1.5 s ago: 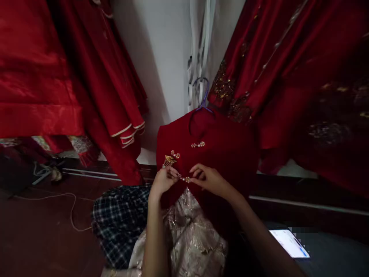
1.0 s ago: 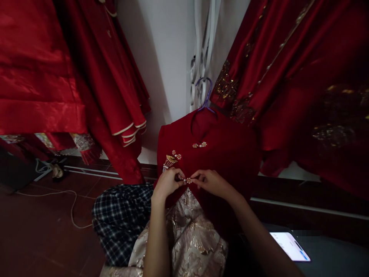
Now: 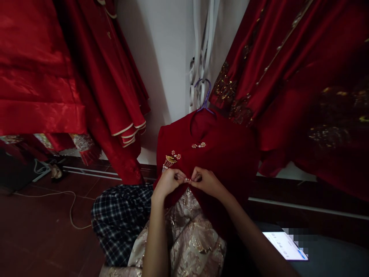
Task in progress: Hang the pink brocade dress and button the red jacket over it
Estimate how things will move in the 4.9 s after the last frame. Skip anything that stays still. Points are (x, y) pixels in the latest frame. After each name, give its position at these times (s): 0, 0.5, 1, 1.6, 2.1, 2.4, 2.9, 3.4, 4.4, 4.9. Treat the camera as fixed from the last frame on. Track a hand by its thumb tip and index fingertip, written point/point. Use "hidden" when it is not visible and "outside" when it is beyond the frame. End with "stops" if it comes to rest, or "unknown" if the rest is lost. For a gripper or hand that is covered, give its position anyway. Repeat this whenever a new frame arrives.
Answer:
red jacket with jeweled clasps: (205, 162) (204, 161) (204, 162) (205, 161) (205, 160) (205, 161) (207, 161) (208, 159) (205, 135) (176, 156)
pink brocade dress: (186, 240) (186, 240) (186, 240) (186, 240) (186, 240) (186, 240) (186, 240) (186, 240) (186, 240) (192, 220)
left hand: (184, 181)/(186, 179) (186, 180)/(185, 179) (188, 180)/(186, 179) (174, 155)/(178, 158) (177, 156)/(178, 154) (181, 152)/(176, 148) (203, 149)/(202, 147) (203, 147)/(202, 147) (164, 132)/(161, 121) unknown
right hand: (190, 183)/(193, 180) (189, 182)/(193, 180) (189, 182)/(192, 176) (197, 181)/(197, 176) (195, 182)/(196, 177) (202, 191)/(203, 185) (212, 200)/(211, 189) (209, 182)/(207, 180) (230, 135)/(236, 133) unknown

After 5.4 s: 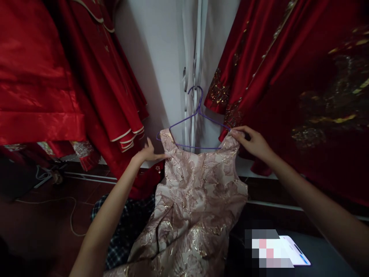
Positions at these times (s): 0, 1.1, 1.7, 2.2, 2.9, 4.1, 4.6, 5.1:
red jacket with jeweled clasps: (147, 178) hidden hidden hidden hidden (151, 179) (155, 178) (152, 177)
pink brocade dress: (193, 209) (191, 217) (195, 217) (194, 218) (197, 215) (194, 213) (195, 209) (196, 209)
left hand: (166, 156)/(157, 143) (188, 154)/(189, 154) (196, 161)/(198, 160) (195, 160)/(196, 161) (202, 161)/(203, 162) (167, 130)/(169, 131) (164, 167)/(163, 165) (155, 170)/(152, 168)
right hand: (234, 135)/(231, 132) (239, 160)/(231, 155) (268, 146)/(264, 142) (265, 149)/(261, 146) (238, 129)/(232, 127) (236, 129)/(239, 127) stops

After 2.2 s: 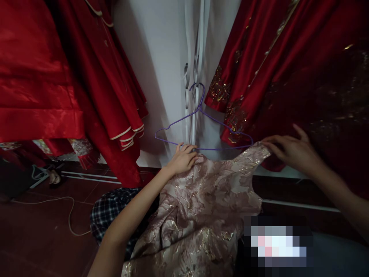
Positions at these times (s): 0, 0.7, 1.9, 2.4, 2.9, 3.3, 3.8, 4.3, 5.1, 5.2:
red jacket with jeweled clasps: hidden hidden (152, 177) (156, 176) (153, 175) (151, 163) (177, 152) (170, 149) (166, 147) (169, 146)
pink brocade dress: (196, 215) (200, 213) (197, 211) (199, 206) (201, 206) (200, 212) (206, 214) (200, 215) stops
left hand: (197, 159)/(197, 159) (203, 159)/(204, 160) (168, 128)/(170, 129) (164, 165)/(163, 163) (155, 168)/(152, 167) (162, 133)/(159, 136) (189, 113)/(187, 117) (184, 117)/(179, 125) (175, 122)/(174, 128) (176, 123)/(175, 129)
right hand: (266, 146)/(262, 144) (240, 127)/(234, 125) (238, 127)/(240, 125) (240, 125)/(240, 124) (241, 125)/(240, 125) (241, 126)/(243, 124) (242, 129)/(245, 127) (224, 125)/(234, 132) (200, 142)/(204, 147) (205, 141)/(210, 137)

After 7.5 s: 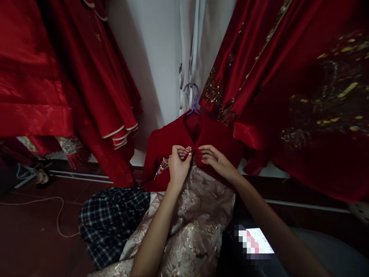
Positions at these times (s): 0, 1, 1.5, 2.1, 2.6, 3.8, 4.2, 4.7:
red jacket with jeweled clasps: (196, 146) (194, 149) (193, 152) (194, 155) (195, 158) stops
left hand: (190, 155)/(186, 151) (191, 156)/(192, 154) (193, 156)/(193, 156) (195, 158)/(194, 154) (225, 193)/(225, 186) (188, 187)/(189, 180) (176, 167)/(179, 161) (170, 163)/(168, 157)
right hand: (203, 159)/(200, 151) (196, 153)/(194, 150) (194, 153)/(195, 148) (192, 152)/(195, 145) (212, 172)/(211, 169) (201, 205)/(192, 195) (182, 171)/(184, 167) (183, 169)/(188, 164)

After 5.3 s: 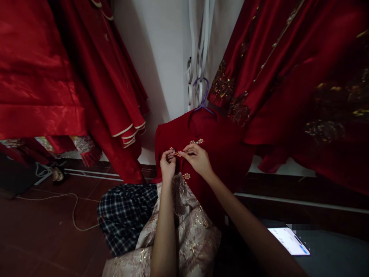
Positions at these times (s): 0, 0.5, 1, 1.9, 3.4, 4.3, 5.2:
left hand: (174, 157)/(173, 153) (176, 156)/(174, 152) (176, 157)/(175, 153) (166, 174)/(164, 171) (184, 183)/(185, 182) (180, 183)/(182, 178) (179, 183)/(183, 181)
right hand: (182, 153)/(186, 151) (180, 152)/(184, 152) (181, 153)/(182, 153) (186, 185)/(189, 181) (188, 179)/(189, 176) (190, 182)/(188, 178) (186, 185)/(189, 181)

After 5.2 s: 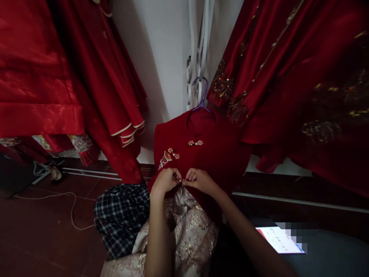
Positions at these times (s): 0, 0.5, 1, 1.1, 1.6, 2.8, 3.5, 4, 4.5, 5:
red jacket with jeweled clasps: (203, 158) (203, 158) (202, 158) (202, 157) (202, 157) (203, 157) (203, 155) (202, 156) (201, 144) (202, 134)
left hand: (178, 182)/(181, 180) (182, 180)/(183, 178) (183, 180)/(181, 178) (183, 181)/(181, 179) (184, 177)/(182, 176) (196, 148)/(196, 142) (199, 147)/(199, 146) (196, 142)/(198, 144) (172, 136)/(168, 122) (165, 133)/(165, 124)
right hand: (184, 185)/(187, 180) (185, 181)/(189, 178) (186, 182)/(189, 179) (185, 182)/(188, 179) (187, 183)/(189, 180) (208, 198)/(206, 191) (209, 176)/(204, 171) (210, 133)/(208, 126) (207, 129)/(221, 126) (229, 124)/(236, 135)

